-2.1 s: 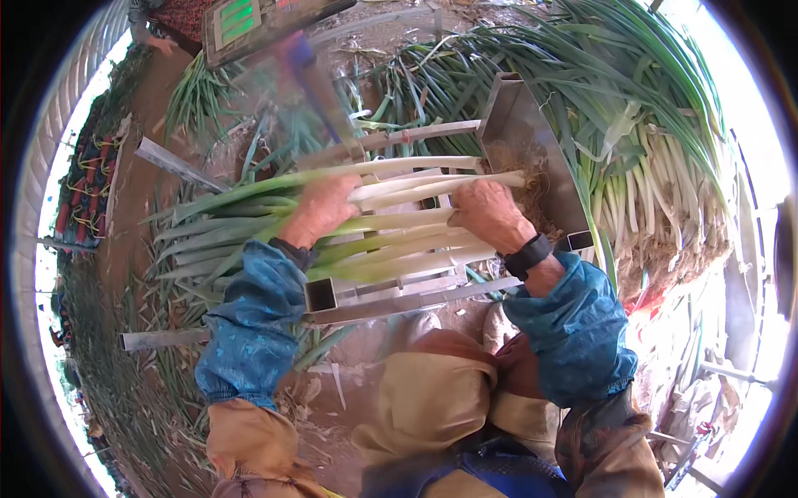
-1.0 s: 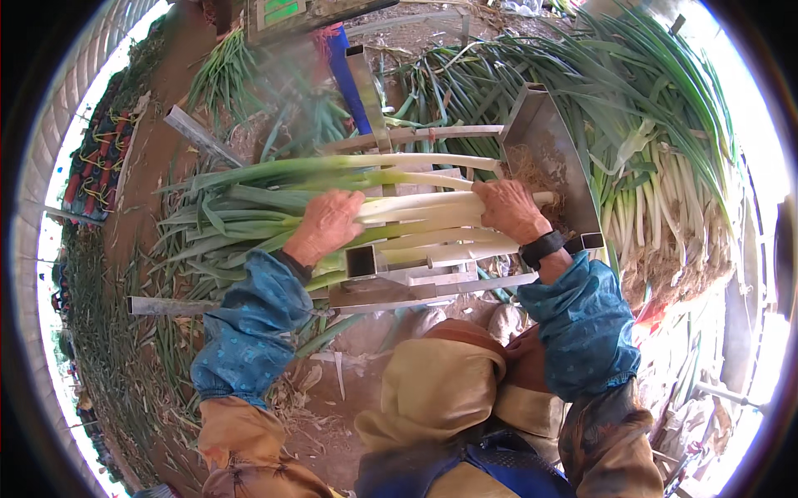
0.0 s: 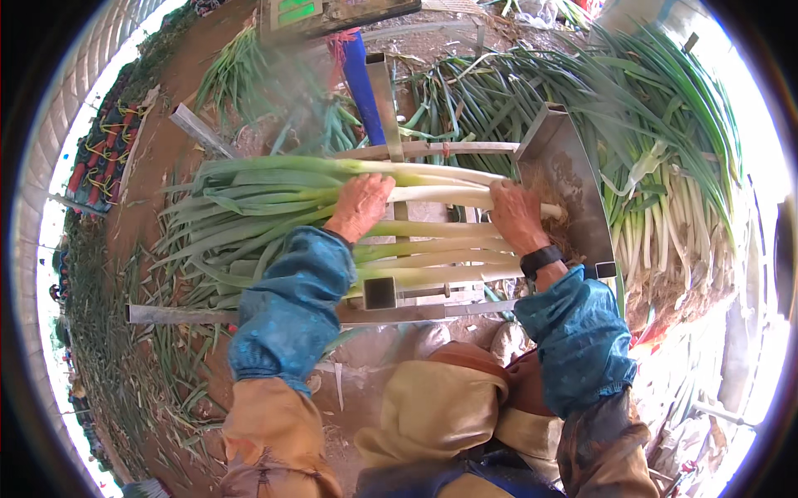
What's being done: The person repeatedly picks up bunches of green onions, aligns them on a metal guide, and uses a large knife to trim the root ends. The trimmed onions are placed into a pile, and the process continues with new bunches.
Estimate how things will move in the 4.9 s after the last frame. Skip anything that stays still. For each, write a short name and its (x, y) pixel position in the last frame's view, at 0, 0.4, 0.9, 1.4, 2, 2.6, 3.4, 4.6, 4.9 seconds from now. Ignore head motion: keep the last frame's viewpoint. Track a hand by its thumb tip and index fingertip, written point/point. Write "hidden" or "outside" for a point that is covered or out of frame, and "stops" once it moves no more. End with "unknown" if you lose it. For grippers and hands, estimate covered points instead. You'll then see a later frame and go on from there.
first bunch of green onions: (372, 190) (379, 195) (389, 193) (386, 194) (374, 189) (378, 180) (367, 188) (369, 157) (364, 150)
left hand: (383, 195)/(386, 193) (400, 161)/(388, 152) (387, 177)/(378, 166) (402, 177)/(392, 167) (392, 193)/(386, 169) (376, 180)/(382, 179) (366, 198)/(370, 175) (381, 187)/(368, 180) (318, 178)/(314, 169)
right hand: (497, 204)/(496, 200) (498, 212)/(495, 205) (478, 216)/(481, 199) (450, 216)/(457, 195) (462, 206)/(479, 192) (475, 204)/(480, 178) (503, 211)/(499, 188) (504, 201)/(503, 189) (502, 204)/(500, 193)

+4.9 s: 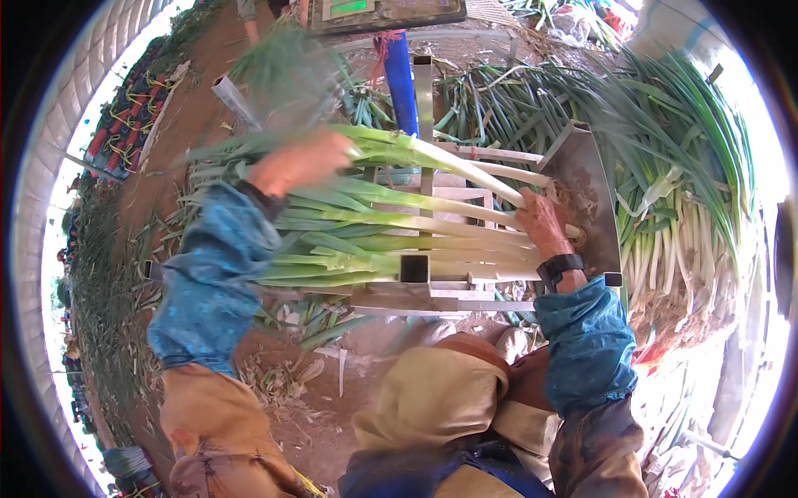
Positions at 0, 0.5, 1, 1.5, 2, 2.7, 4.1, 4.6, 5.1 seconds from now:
first bunch of green onions: (393, 144) (386, 142) (401, 189) (388, 217) (400, 188) (392, 217) hidden hidden hidden
torn green onion leaf: (339, 149) (99, 136) hidden hidden hidden hidden hidden hidden hidden
second bunch of green onions: hidden hidden hidden hidden hidden hidden (600, 246) (611, 227) (551, 214)
left hand: (349, 164)/(345, 156) (95, 162)/(84, 144) (405, 188)/(405, 180) (391, 217)/(390, 212) (404, 199)/(407, 187) (428, 229)/(417, 199) (296, 289)/(302, 253) (443, 328)/(451, 312) (446, 337)/(457, 325)
right hand: (519, 209)/(518, 199) (518, 205)/(518, 190) (518, 218)/(517, 201) (504, 241)/(502, 218) (513, 215)/(513, 206) (502, 246)/(508, 225) (597, 335)/(608, 327) (610, 317)/(607, 322) (543, 306)/(553, 300)

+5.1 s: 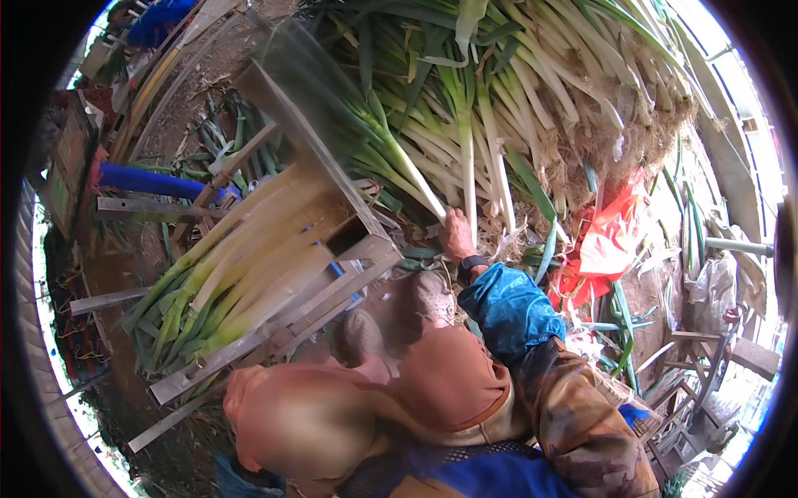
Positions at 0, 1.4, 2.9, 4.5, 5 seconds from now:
second bunch of green onions: (380, 134) (371, 164) (390, 169) (389, 161) (415, 176)
left hand: (272, 385)/(267, 374) (454, 203)/(452, 208) (452, 193)/(450, 197) (463, 215)/(468, 212) (457, 209)/(464, 207)
right hand: (442, 228)/(448, 214) (494, 272)/(482, 258) (584, 349)/(584, 323) (496, 259)/(473, 251) (523, 267)/(515, 263)

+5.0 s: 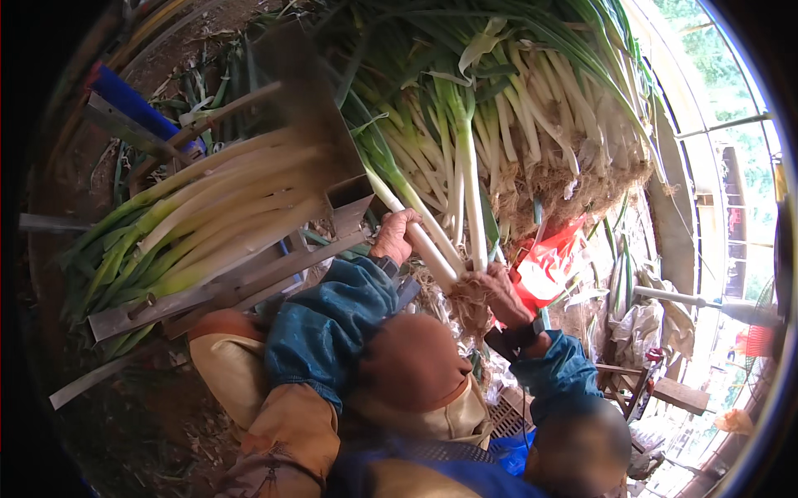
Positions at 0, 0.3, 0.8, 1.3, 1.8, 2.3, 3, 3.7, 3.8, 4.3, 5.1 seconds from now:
second bunch of green onions: (389, 172) (392, 174) (431, 171) (594, 392) hidden hidden (103, 214) (146, 188) (137, 191) (113, 203) hidden
single long green onion: hidden hidden hidden hidden hidden hidden (161, 223) (161, 223) (161, 223) (154, 223) (74, 205)
left hand: (418, 211)/(423, 212) (438, 221)/(434, 218) (456, 167)/(465, 181) (544, 185)/(576, 185) unknown
right hand: (473, 271)/(464, 267) (472, 267)/(464, 261) (517, 297)/(507, 270) (586, 490)/(618, 421) (593, 490)/(658, 452) (94, 280)/(33, 251) (223, 163)/(198, 143) (265, 124)/(273, 122) (247, 128)/(254, 120) (217, 196)/(214, 182) (179, 132)/(174, 115)

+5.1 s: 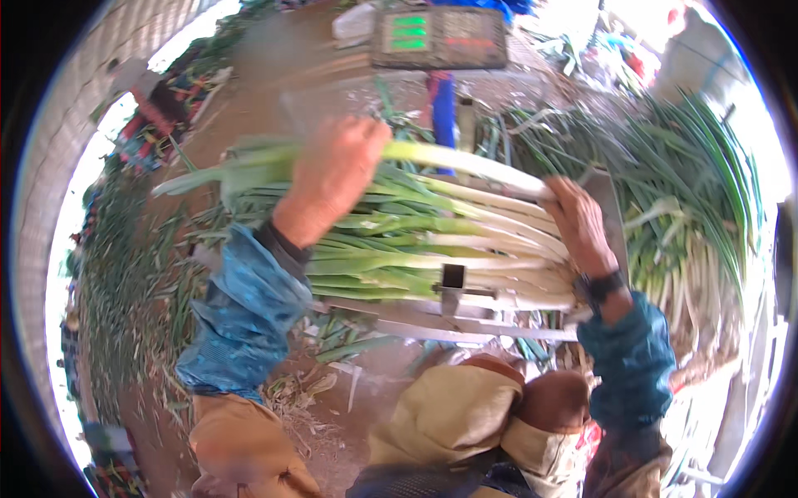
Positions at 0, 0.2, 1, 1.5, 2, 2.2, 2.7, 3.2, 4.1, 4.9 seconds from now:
single long green onion: (372, 149) (408, 131) (417, 192) (411, 188) hidden hidden hidden hidden hidden hidden
pair of green onions: hidden hidden hidden hidden hidden (640, 285) (640, 285) (656, 282) (676, 302) (672, 372)
left hand: (374, 150)/(381, 142) (416, 137)/(419, 123) (460, 205)/(440, 195) (467, 194)/(447, 186) (349, 212)/(358, 198) (368, 327)/(379, 307) (497, 375)/(488, 360) (499, 369)/(505, 354) (609, 451)/(610, 446) (659, 437)/(650, 435)
right hand: (549, 204)/(548, 189) (555, 184)/(556, 174) (537, 220)/(538, 212) (538, 211)/(543, 208) (648, 313)/(648, 310) (611, 390)/(618, 388) (599, 351)/(606, 352) (624, 359)/(626, 351) (638, 419)/(644, 405) (642, 477)/(637, 473)

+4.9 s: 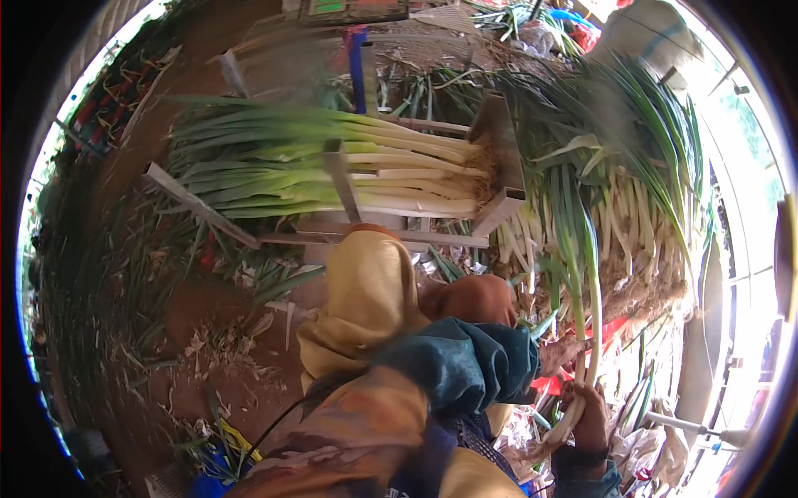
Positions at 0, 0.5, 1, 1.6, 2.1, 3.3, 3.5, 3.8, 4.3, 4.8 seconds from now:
pair of green onions: (581, 255) (600, 296) outside (295, 133) (307, 139) hidden hidden hidden hidden hidden
left hand: (595, 343)/(586, 347) (613, 267)/(610, 281) unknown
right hand: (583, 382)/(577, 379) (557, 491)/(560, 477) (558, 274)/(577, 232) (422, 137)/(411, 121) (398, 174)/(393, 169) (431, 200)/(425, 187) (433, 206)/(429, 195) (432, 196)/(428, 193) (432, 207)/(424, 183) (373, 155)/(378, 119)

